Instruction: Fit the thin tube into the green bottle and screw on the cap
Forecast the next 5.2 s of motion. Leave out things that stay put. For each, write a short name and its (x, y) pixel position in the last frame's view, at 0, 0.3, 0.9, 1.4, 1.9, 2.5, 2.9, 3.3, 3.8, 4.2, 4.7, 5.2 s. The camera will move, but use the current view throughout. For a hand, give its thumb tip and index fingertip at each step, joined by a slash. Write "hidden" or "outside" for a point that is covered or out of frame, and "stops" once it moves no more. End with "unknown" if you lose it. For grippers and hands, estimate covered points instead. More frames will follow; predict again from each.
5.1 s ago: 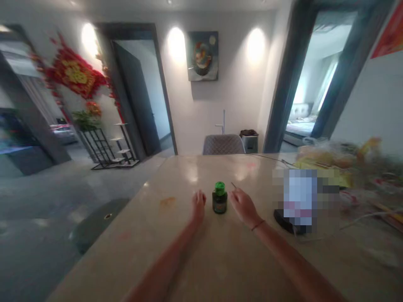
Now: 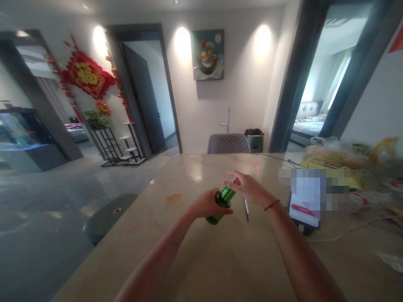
dark green glass bottle: (217, 211) (216, 212) (216, 213) (215, 213) (214, 212) (216, 209) (216, 209) (216, 208) (213, 205) (211, 196) (215, 196) (217, 200)
shiny green cap: (228, 193) (227, 194) (229, 194) (229, 195) (228, 195) (242, 169) (256, 185) (257, 189) stops
left hand: (231, 213)/(222, 201) (232, 214)/(222, 202) (232, 215)/(222, 202) (232, 217)/(221, 204) (229, 216)/(220, 202) (230, 214)/(221, 199) (230, 215)/(221, 200) (229, 213)/(220, 198) (225, 205)/(217, 195) (223, 194)/(214, 188) (224, 196)/(217, 189) (225, 203)/(219, 191)
right hand: (226, 183)/(226, 175) (226, 190)/(223, 177) (227, 189)/(226, 178) (227, 197)/(224, 186) (227, 196)/(225, 183) (245, 167)/(243, 167) (252, 186)/(256, 183) (253, 191)/(261, 185) (235, 183)/(234, 181) (217, 203)/(215, 192) (215, 205)/(217, 191) (216, 209)/(218, 194)

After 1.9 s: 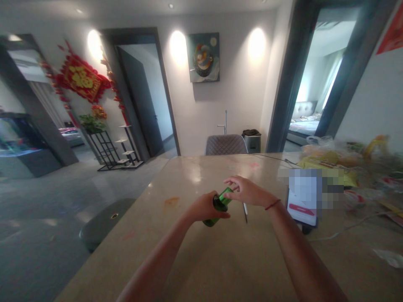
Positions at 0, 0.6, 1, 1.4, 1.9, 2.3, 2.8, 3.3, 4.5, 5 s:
dark green glass bottle: (213, 213) (215, 211) (215, 211) (215, 210) (212, 206) (210, 197) (214, 197) (216, 201) stops
shiny green cap: (226, 196) (240, 170) (254, 185) (256, 189) stops
short white tube: (246, 209) (246, 209) (246, 209) (246, 209) (246, 209) (246, 209) (246, 209) (246, 209) (243, 203) (234, 194)
left hand: (229, 217)/(219, 203) (229, 215)/(220, 201) (229, 216)/(220, 201) (228, 214)/(219, 200) (224, 206)/(216, 196) (222, 195)/(212, 189) (223, 197)/(215, 190) (224, 204)/(218, 192) (216, 215)/(214, 199) (216, 216)/(214, 199)
right hand: (226, 197)/(223, 184) (243, 168)/(241, 168) (250, 186)/(255, 183) (252, 192)/(259, 185) (234, 184)/(233, 182) (216, 205)/(214, 194) (214, 206)/(216, 192) (215, 211)/(216, 195) (243, 198)/(245, 198) (245, 196)/(244, 197)

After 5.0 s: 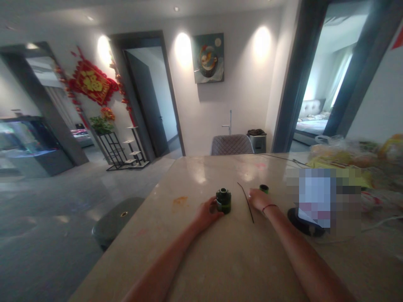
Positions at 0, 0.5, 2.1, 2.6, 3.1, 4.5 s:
short white tube: (243, 193) (229, 176) hidden hidden hidden hidden
long thin dark stick: (247, 201) (247, 201) (246, 201) (244, 202) (244, 207) (239, 170)
right hand: (252, 196)/(250, 197) (237, 169)/(236, 166) (248, 199)/(246, 197) (246, 202)/(244, 199) (246, 205)/(245, 201) (237, 170)/(240, 168)

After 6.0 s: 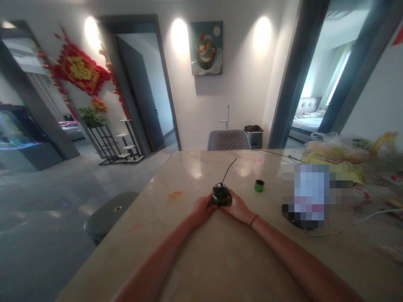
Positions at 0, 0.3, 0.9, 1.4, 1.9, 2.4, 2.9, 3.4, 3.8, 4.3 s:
dark green glass bottle: (220, 195) (222, 189) (221, 175) stops
long thin dark stick: (227, 171) (230, 169) (229, 156) (230, 156) (229, 158) (227, 160) (222, 159) (218, 157) stops
left hand: (216, 207)/(218, 195) (208, 201)/(209, 193) stops
right hand: (222, 207)/(222, 192) (219, 199)/(224, 189) (219, 183)/(225, 174) (219, 184)/(225, 174) (219, 184)/(226, 172) (222, 184)/(226, 173) (221, 184)/(229, 171) (222, 184)/(227, 173) (221, 185)/(226, 176) (222, 186)/(225, 180)

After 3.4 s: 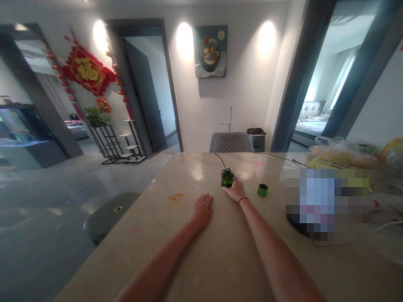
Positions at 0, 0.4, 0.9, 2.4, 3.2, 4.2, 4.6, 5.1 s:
shiny green cap: (263, 190) (263, 190) (263, 190) (263, 190) (263, 190) (263, 190) (263, 190) (256, 182)
short white tube: hidden hidden hidden hidden hidden (225, 160) (244, 195) (255, 212)
long thin dark stick: (221, 159) (220, 158) (221, 158) (224, 153) (224, 153) (229, 145) (239, 180) (249, 207)
left hand: (210, 206)/(212, 198) (209, 207)/(213, 199) (209, 206)/(213, 199) (210, 205)/(212, 197) (209, 199)/(203, 210) (205, 199)/(203, 207) (204, 198)/(203, 206) (204, 199)/(203, 203)
right hand: (224, 187)/(230, 176) (224, 188)/(229, 179) (224, 189)/(228, 183) (230, 186)/(236, 172) (230, 163)/(231, 165) (229, 150)/(227, 151) (236, 176)/(238, 181) (249, 190)/(246, 189)

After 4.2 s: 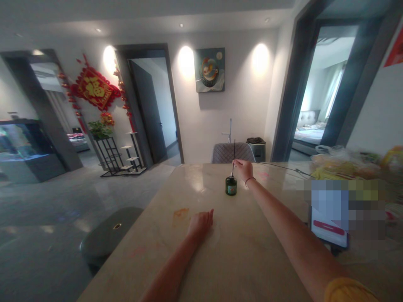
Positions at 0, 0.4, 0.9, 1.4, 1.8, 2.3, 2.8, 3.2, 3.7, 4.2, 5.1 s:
dark green glass bottle: (231, 186) (231, 186) (231, 186) (231, 186) (231, 186) (230, 195) (227, 217) (228, 216) (227, 215) (231, 215) (238, 202)
shiny green cap: (271, 203) (271, 203) (263, 194) (257, 187) (231, 173) (230, 180) (228, 201) (228, 201) (228, 200) (232, 200) (238, 187)
short white tube: (232, 173) (255, 210) (267, 228) (267, 228) (267, 228) (267, 228) (267, 228) (267, 228) (267, 228) (261, 222) (253, 215)
long thin dark stick: (234, 157) (247, 192) (259, 221) (259, 221) (259, 221) (259, 221) (259, 221) (259, 221) (259, 221) (259, 221) (249, 205)
left hand: (212, 213)/(210, 222) (211, 212)/(210, 222) (211, 214)/(210, 217) (212, 212)/(209, 222) (212, 211)/(210, 224) (216, 213)/(213, 218) (233, 226)/(225, 214) (233, 226)/(225, 213) (233, 226)/(224, 214) (233, 226)/(225, 205) (238, 226)/(235, 211)
right hand: (234, 161)/(232, 163) (243, 189)/(245, 194) (257, 203)/(253, 202) (261, 192)/(255, 187) (228, 178)/(232, 172) (227, 188)/(228, 183) (226, 211)/(223, 204) (241, 189)/(238, 212) (239, 190)/(234, 189) (232, 212)/(231, 190) (249, 208)/(250, 207)

